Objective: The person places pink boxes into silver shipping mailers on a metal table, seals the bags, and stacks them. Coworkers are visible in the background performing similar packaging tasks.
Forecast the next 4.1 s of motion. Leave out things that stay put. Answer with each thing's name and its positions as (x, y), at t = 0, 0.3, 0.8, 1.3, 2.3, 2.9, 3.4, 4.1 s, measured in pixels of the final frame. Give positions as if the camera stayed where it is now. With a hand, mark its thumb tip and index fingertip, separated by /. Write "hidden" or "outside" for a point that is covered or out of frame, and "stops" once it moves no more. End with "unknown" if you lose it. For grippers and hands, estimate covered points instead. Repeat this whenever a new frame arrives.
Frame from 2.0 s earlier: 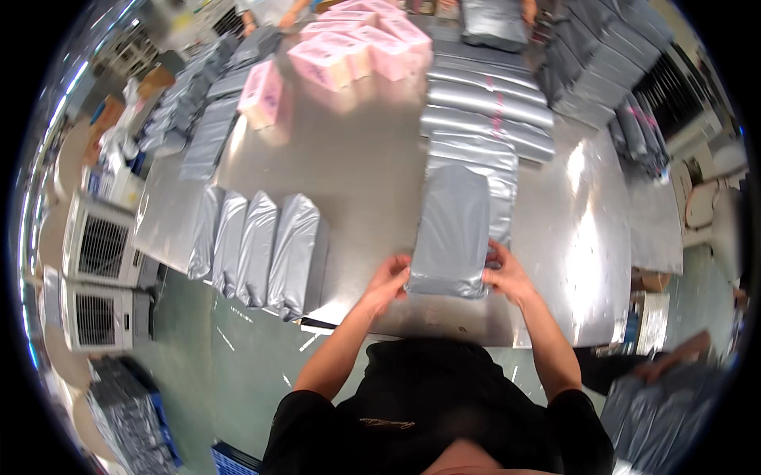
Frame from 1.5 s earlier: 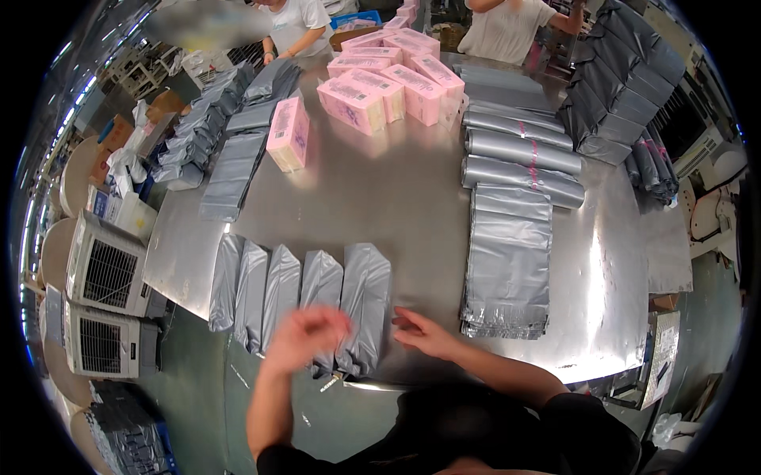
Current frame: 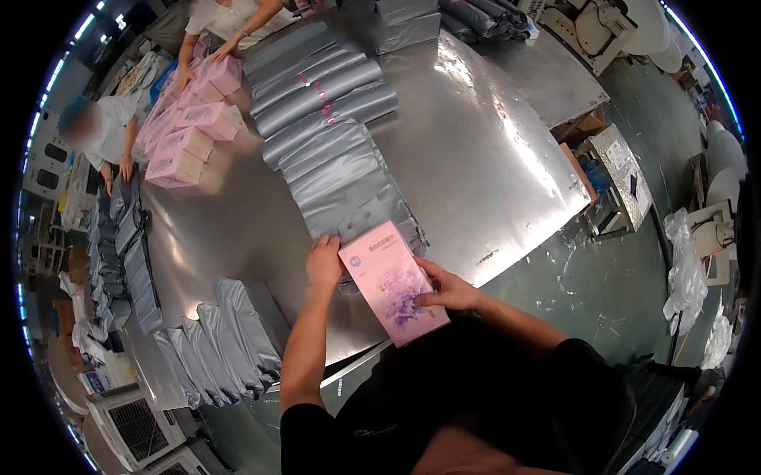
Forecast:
silver shipping mailer: (351, 202) (345, 192) (343, 201) (355, 217) (350, 217) (350, 226) (344, 215) (303, 281)
left hand: (339, 252)/(336, 243) (331, 242)/(330, 240) (344, 264)/(333, 260) (361, 291)/(354, 286) (344, 296)/(355, 296) (348, 305)/(360, 292) (315, 280)/(317, 279) (333, 325)/(351, 313)
right hand: (418, 301)/(410, 260) (400, 224)/(399, 214) (398, 243)/(397, 233) (411, 288)/(414, 279) (369, 307)/(365, 301) (438, 264)/(416, 268) (406, 216)/(414, 225) (321, 305)/(327, 254)

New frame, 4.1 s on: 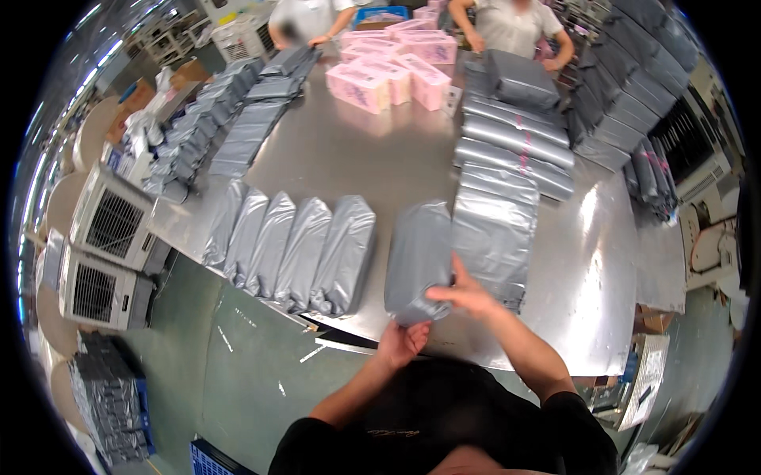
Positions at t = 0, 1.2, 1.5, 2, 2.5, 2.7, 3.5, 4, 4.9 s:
silver shipping mailer: (420, 261) hidden hidden hidden (334, 265) stops
silver shipping mailer: (493, 243) (493, 243) (493, 243) (493, 243) (493, 243) (493, 243) (498, 234) (504, 226) (499, 261)
pink floral box: (423, 81) (423, 81) (423, 81) (412, 115) (450, 192) (470, 275) (475, 315) (471, 311) hidden
pink floral box: (385, 78) (378, 81) (383, 100) (386, 126) (376, 188) stops
pink floral box: (358, 88) (350, 86) (354, 87) (359, 114) (334, 166) stops
left hand: (400, 312)/(423, 315) (403, 95)/(399, 72) (377, 118)/(384, 97) (372, 133)/(349, 109) (395, 212)/(385, 187) (464, 290)/(468, 260) (454, 260)/(457, 254) (456, 261)/(456, 257) (443, 310)/(439, 306)
right hand: (430, 290)/(450, 258) (480, 271)/(479, 262) (449, 99)/(455, 85) (407, 131)/(414, 105) (479, 229)/(492, 180) (514, 328)/(530, 284) (490, 332)/(503, 306) (516, 276)/(519, 267) (490, 343)/(494, 337)

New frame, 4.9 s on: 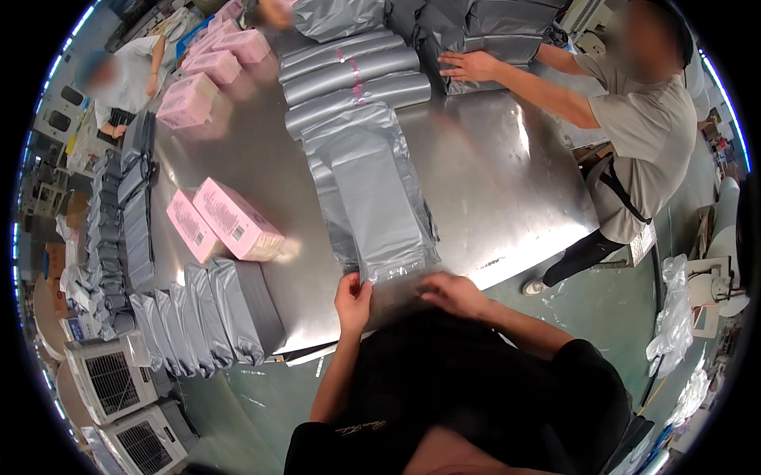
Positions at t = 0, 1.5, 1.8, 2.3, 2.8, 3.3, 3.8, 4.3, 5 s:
silver shipping mailer: (378, 208) (381, 213) (373, 207) (365, 199) (322, 279) (123, 343) (121, 329) (129, 337) (129, 337)
silver shipping mailer: hidden hidden hidden hidden (380, 184) (380, 184) (380, 184) (359, 183) (360, 163)
pink floral box: (237, 220) (237, 220) (237, 220) (237, 220) (237, 220) (233, 216) (262, 215) (412, 265) (392, 272)
left hand: (365, 280)/(361, 278) (347, 301)/(349, 285) (355, 291)/(365, 280) (351, 248)/(354, 248) (342, 356)/(298, 301) (150, 373)/(113, 358) (132, 331)/(105, 321) (350, 236)/(350, 224) (334, 217)/(331, 216)
right hand: (425, 287)/(427, 278) (530, 309)/(519, 300) (445, 258)/(428, 259) (415, 225)/(413, 219) (391, 315)/(351, 283) (249, 254)/(230, 219) (270, 236)/(266, 190) (442, 292)/(436, 255) (403, 204)/(400, 195)

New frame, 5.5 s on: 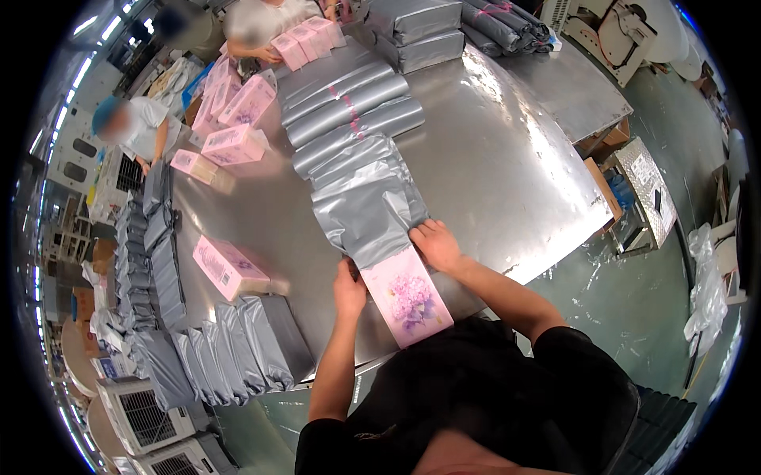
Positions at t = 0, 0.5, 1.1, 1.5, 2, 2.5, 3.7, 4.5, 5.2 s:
silver shipping mailer: (369, 217) (380, 230) (382, 215) (380, 236) (373, 239) (379, 243) (355, 290) (164, 367) (173, 371)
pink floral box: (230, 267) (230, 267) (230, 267) (230, 267) (230, 267) (230, 267) (230, 267) (217, 260) (421, 251)
left hand: (362, 272)/(353, 262) (385, 300)/(382, 301) (390, 296)/(381, 291) (400, 304)/(398, 307) (394, 316)/(394, 307) (373, 325)/(380, 309) (355, 335)/(333, 307) (187, 383)/(161, 373) (361, 272)/(358, 261)
right hand: (419, 245)/(418, 240) (443, 274)/(447, 269) (402, 278)/(397, 271) (409, 287)/(419, 285) (396, 312)/(394, 307) (531, 284)/(520, 276) (416, 308)/(385, 259) (229, 287)/(217, 262) (443, 266)/(436, 234)

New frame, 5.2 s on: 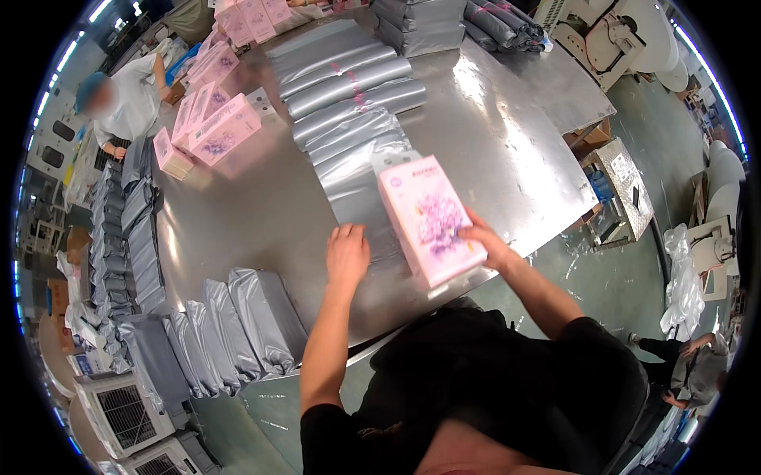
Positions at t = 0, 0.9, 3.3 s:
silver shipping mailer: (357, 196) (376, 186) (386, 207)
pink floral box: (430, 221) (411, 272) hidden
left hand: (364, 244)/(361, 233) (363, 246)/(359, 241) (366, 282)/(366, 275)
right hand: (455, 234)/(443, 205) (423, 217)/(422, 210) (451, 245)/(447, 241)

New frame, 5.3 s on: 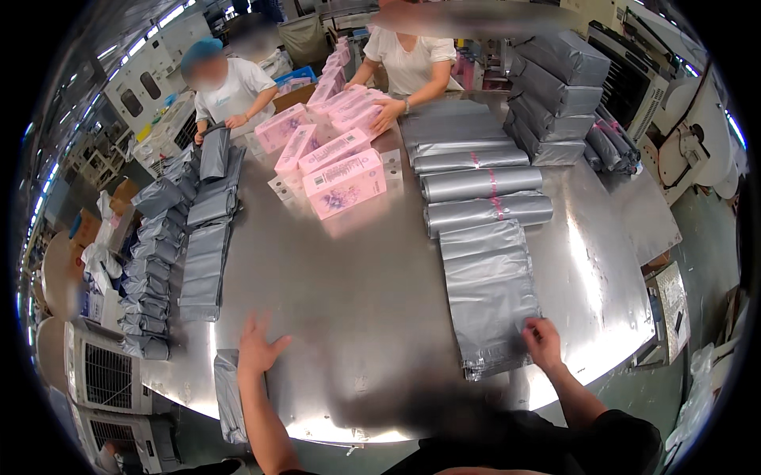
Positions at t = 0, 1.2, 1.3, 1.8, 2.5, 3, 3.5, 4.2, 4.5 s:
silver shipping mailer: (490, 303) (490, 303) (490, 303) (490, 303) (490, 303) (490, 303) (490, 303) (491, 279) (489, 309)
pink floral box: (345, 184) (353, 233) (356, 264) (390, 334) (387, 350) (426, 381) (524, 379) (518, 386) (518, 386)
pink floral box: (334, 151) (343, 199) (346, 228) (343, 256) (319, 321) stops
left hand: (293, 343)/(266, 309) (354, 195)/(334, 195) (358, 226)/(337, 215) (355, 268)/(339, 231) (339, 365)/(321, 355) (421, 414)/(404, 384) (502, 395)/(505, 379) (462, 326)/(458, 324) (477, 368)/(477, 364)
right hand: (526, 334)/(529, 322) (565, 311)/(574, 299) (565, 312)/(574, 299) (556, 295)/(558, 278) (423, 358)/(365, 337) (454, 405)/(452, 375) (540, 386)/(535, 354) (528, 326)/(528, 315) (532, 340)/(535, 332)

